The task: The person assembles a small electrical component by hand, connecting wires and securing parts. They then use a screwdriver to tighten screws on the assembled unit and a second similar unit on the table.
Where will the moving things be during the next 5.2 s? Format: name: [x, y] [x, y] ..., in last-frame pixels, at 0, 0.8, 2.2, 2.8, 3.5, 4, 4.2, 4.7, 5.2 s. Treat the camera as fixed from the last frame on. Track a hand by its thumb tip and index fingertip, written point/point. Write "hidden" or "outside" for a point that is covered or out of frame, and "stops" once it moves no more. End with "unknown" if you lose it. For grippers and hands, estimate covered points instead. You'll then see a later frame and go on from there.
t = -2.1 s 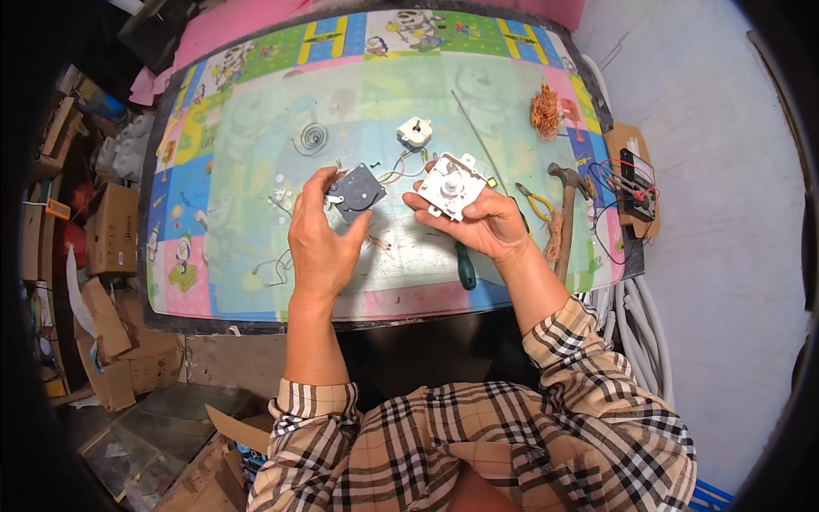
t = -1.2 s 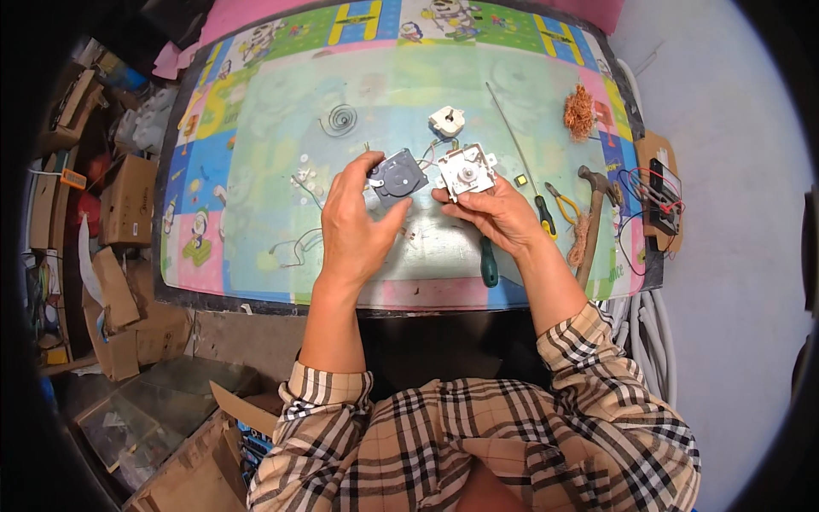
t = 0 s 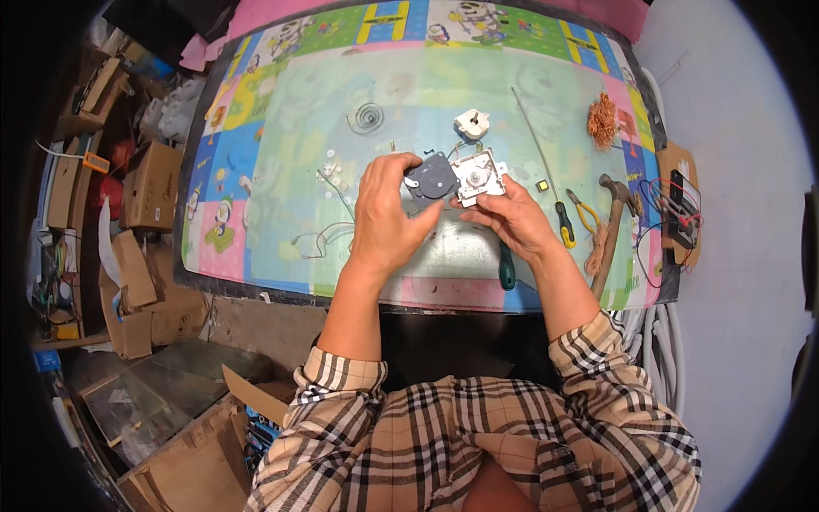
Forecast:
dark gray plastic gear plate: [431, 179] [432, 192] [439, 191] [423, 174] [445, 180] [455, 187] [453, 186] [446, 185] [455, 195]
white square timer housing: [477, 177] [473, 181] [471, 188] [467, 186] [468, 191] [475, 191] stops
left hand: [432, 200]/[417, 161] [429, 219]/[421, 168] [438, 211]/[427, 170] [422, 202]/[406, 160] [445, 209]/[431, 163] [448, 213]/[438, 166] [446, 213]/[437, 168] [449, 216]/[429, 165] [449, 226]/[440, 168]
right hand: [482, 195]/[470, 174] [479, 198]/[470, 181] [474, 205]/[464, 186] [474, 203]/[463, 183] [471, 210]/[460, 184] [469, 209]/[459, 184] [468, 209]/[459, 186] [470, 207]/[459, 188] [471, 213]/[461, 195]

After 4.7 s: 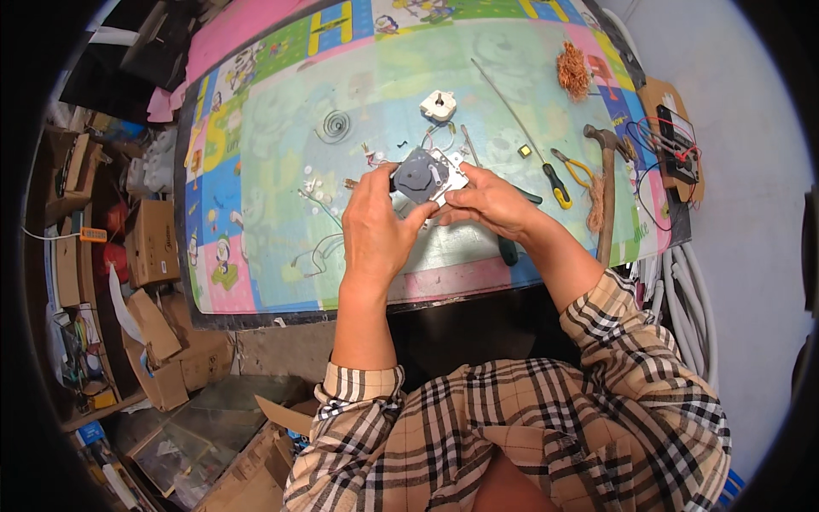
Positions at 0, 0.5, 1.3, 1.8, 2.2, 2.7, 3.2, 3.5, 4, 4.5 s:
dark gray plastic gear plate: [417, 177] [429, 184] [434, 183] [433, 181] [376, 165] [371, 163] [395, 168] [402, 175] stops
left hand: [428, 207]/[395, 161] [431, 217]/[407, 161] [437, 213]/[410, 162] [435, 211]/[406, 160] [389, 196]/[357, 159] [382, 191]/[348, 159] [401, 198]/[371, 158] [406, 204]/[379, 158] stops

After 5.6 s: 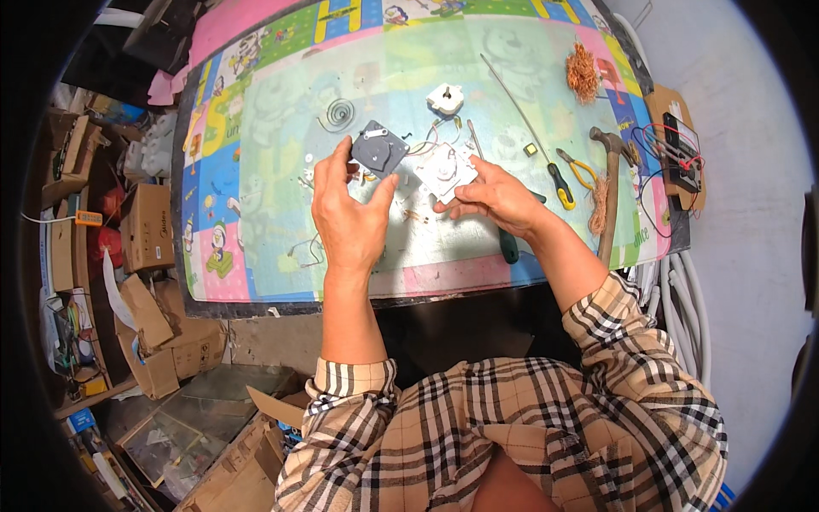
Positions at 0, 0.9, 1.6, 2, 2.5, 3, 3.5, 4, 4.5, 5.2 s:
dark gray plastic gear plate: [379, 150] [389, 154] [439, 173] [441, 171] [444, 173] [474, 187] [465, 186] [439, 172] [424, 167] [421, 176]
white square timer housing: [444, 172] [445, 168] [457, 159] [459, 156] [462, 157] [486, 169] [482, 167] [451, 172] stops
left hand: [390, 180]/[351, 140] [403, 184]/[365, 146] [442, 202]/[415, 156] [443, 204]/[419, 159] [445, 205]/[421, 158] [489, 215]/[450, 176] [481, 213]/[443, 175] [452, 200]/[417, 167] [438, 189]/[396, 161] [418, 206]/[401, 158]
right hand: [459, 189]/[449, 162] [461, 183]/[446, 160] [460, 188]/[440, 157] [459, 188]/[440, 155] [461, 189]/[441, 155] [494, 199]/[468, 170] [485, 198]/[468, 167] [460, 185]/[444, 170] [461, 183]/[453, 180] [464, 174]/[454, 171]

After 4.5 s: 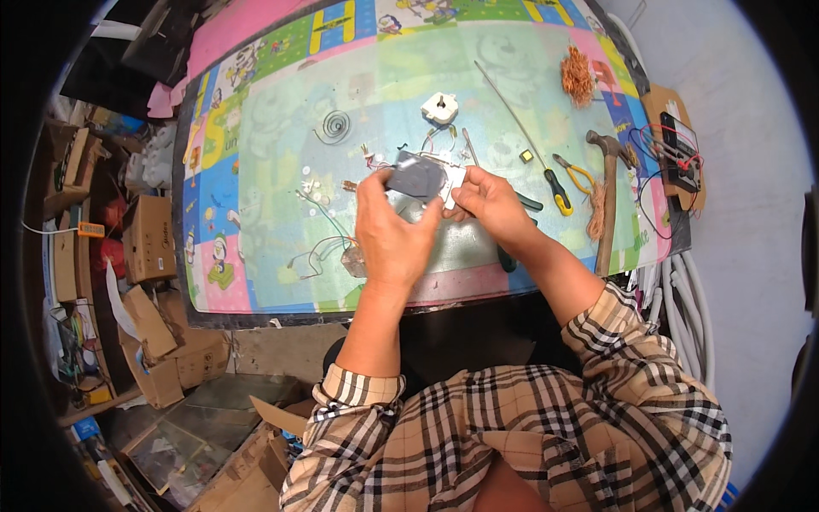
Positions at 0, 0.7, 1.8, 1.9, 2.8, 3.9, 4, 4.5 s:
dark gray plastic gear plate: [417, 178] [414, 188] [432, 198] [433, 198] [382, 178] [418, 194] [418, 194] [427, 199]
left hand: [432, 200]/[389, 173] [412, 218]/[394, 170] [428, 225]/[414, 180] [428, 224]/[414, 178] [388, 210]/[360, 166] [417, 221]/[401, 173] [415, 222]/[398, 174] [421, 226]/[408, 178]

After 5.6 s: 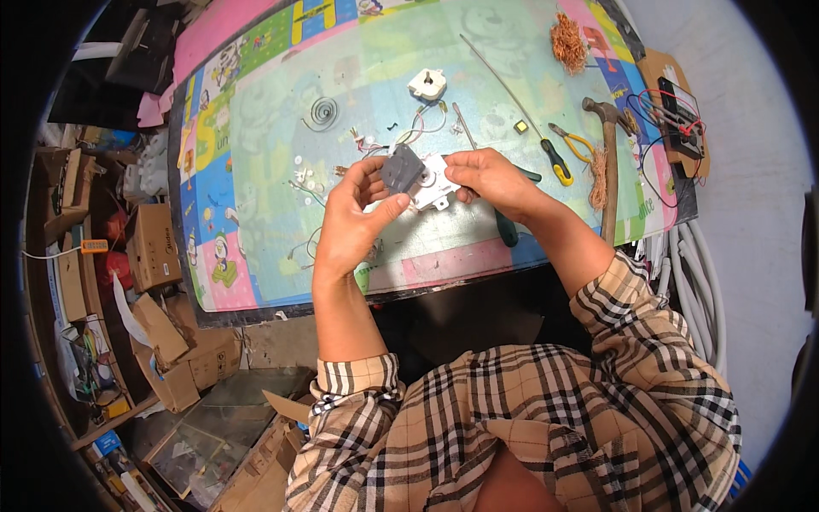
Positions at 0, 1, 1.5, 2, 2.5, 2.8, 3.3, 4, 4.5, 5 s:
dark gray plastic gear plate: [402, 170] [422, 182] [429, 176] [432, 171] [417, 171] [413, 171] [413, 174] [421, 175] stops
white square timer housing: [433, 180] [442, 176] [448, 166] [433, 145] [432, 161] [433, 161] [435, 164] [443, 166] stops
left hand: [409, 199]/[388, 162] [420, 210]/[404, 164] [427, 206]/[413, 155] [415, 196]/[410, 144] [427, 195]/[405, 141] [433, 195]/[414, 140] [436, 198]/[415, 138] [428, 202]/[415, 140] [425, 201]/[411, 140] [425, 195]/[409, 137]
right hand: [446, 172]/[435, 173] [446, 175]/[434, 177] [450, 163]/[441, 169] [455, 157]/[443, 149] [448, 164]/[445, 153] [445, 167]/[448, 157] [449, 169]/[452, 152] [459, 166]/[460, 151] [453, 170]/[455, 154] [448, 177]/[451, 156]

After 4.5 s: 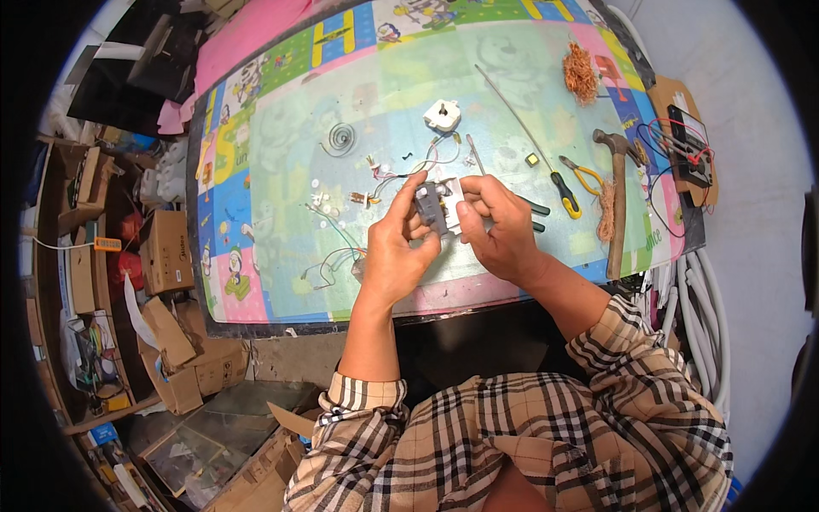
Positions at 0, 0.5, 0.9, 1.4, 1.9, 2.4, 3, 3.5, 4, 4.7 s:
dark gray plastic gear plate: [431, 209] [431, 212] [424, 207] [396, 198] [393, 200] [394, 199] [390, 201] [426, 202] stops
white square timer housing: [450, 205] [449, 206] [445, 197] [450, 185] [460, 177] [449, 188] [442, 186] [443, 191] [443, 193] [445, 198]
left hand: [435, 234]/[423, 175] [435, 229]/[422, 172] [435, 226]/[417, 173] [418, 216]/[390, 168] [412, 218]/[384, 169] [412, 219]/[382, 169] [411, 217]/[381, 170] [424, 228]/[405, 177] stops
right hand: [462, 207]/[464, 191] [457, 214]/[460, 193] [463, 202]/[464, 185] [474, 183]/[471, 176] [477, 170]/[461, 170] [467, 177]/[450, 176] [462, 174]/[448, 175] [454, 193]/[453, 186] [454, 198]/[455, 187] [451, 204]/[452, 191]

